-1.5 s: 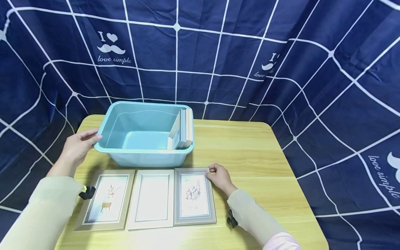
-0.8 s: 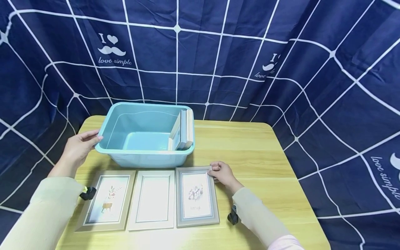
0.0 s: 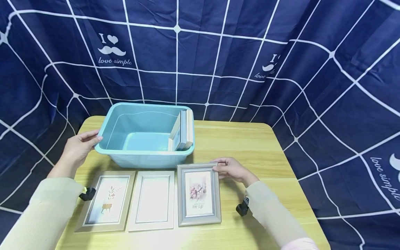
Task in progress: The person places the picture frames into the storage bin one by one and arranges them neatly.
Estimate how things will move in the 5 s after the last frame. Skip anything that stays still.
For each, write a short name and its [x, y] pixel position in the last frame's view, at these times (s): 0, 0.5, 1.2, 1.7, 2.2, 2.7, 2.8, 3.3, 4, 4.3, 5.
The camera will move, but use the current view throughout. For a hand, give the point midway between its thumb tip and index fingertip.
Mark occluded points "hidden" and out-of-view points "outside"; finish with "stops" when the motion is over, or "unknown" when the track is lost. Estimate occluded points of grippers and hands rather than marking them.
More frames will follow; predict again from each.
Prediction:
grey picture frame with flower print: [198, 194] [199, 191] [203, 184] [197, 166] [184, 137] [175, 112] [173, 109] [168, 111] [169, 121] [169, 124] [171, 130]
right hand: [217, 167] [220, 165] [227, 161] [231, 146] [228, 126] [220, 111] [216, 109] [199, 114] [190, 124] [185, 129] [181, 138]

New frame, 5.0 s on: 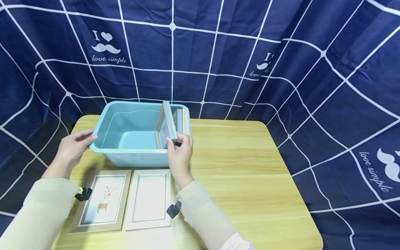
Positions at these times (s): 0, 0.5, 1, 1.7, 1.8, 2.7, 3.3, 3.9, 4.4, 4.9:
right hand: [176, 136] [174, 137] [174, 138] [176, 139] [176, 139] [187, 132] [199, 134] [196, 139] stops

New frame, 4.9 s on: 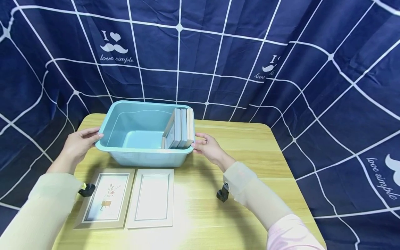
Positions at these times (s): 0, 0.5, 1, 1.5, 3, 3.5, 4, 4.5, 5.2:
wooden picture frame with deer print: [108, 197] [108, 197] [108, 197] [108, 197] [108, 197] [108, 196] [108, 196] [106, 196] [99, 188]
left hand: [108, 131] [95, 131] [93, 145] [103, 162] [127, 174] [126, 174] [126, 174] [124, 173] [117, 167]

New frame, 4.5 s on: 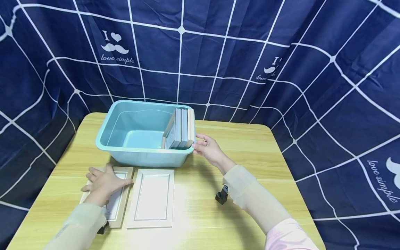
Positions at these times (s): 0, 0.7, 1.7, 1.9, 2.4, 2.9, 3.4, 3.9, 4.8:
wooden picture frame with deer print: [106, 197] [100, 189] [100, 184] [101, 184] [100, 182] [98, 180] [92, 177] [83, 165] [57, 130]
left hand: [125, 173] [117, 168] [116, 167] [117, 167] [115, 166] [117, 166] [106, 169] [95, 160] [68, 132]

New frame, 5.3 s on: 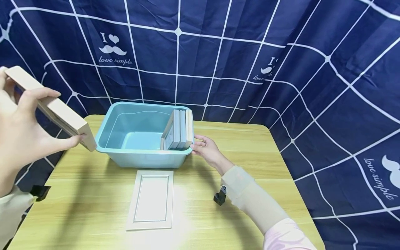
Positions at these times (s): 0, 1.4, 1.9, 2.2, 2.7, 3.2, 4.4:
wooden picture frame with deer print: [54, 111] [122, 106] [137, 118] [141, 122] [148, 126] [155, 129] [166, 130]
left hand: [68, 112] [128, 109] [141, 118] [145, 123] [153, 130] [161, 135] [172, 138]

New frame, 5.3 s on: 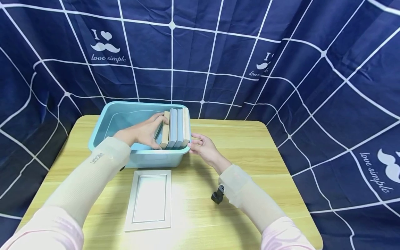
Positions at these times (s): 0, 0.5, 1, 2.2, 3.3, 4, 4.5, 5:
left hand: [170, 136] [166, 127] [154, 122] [161, 175] stops

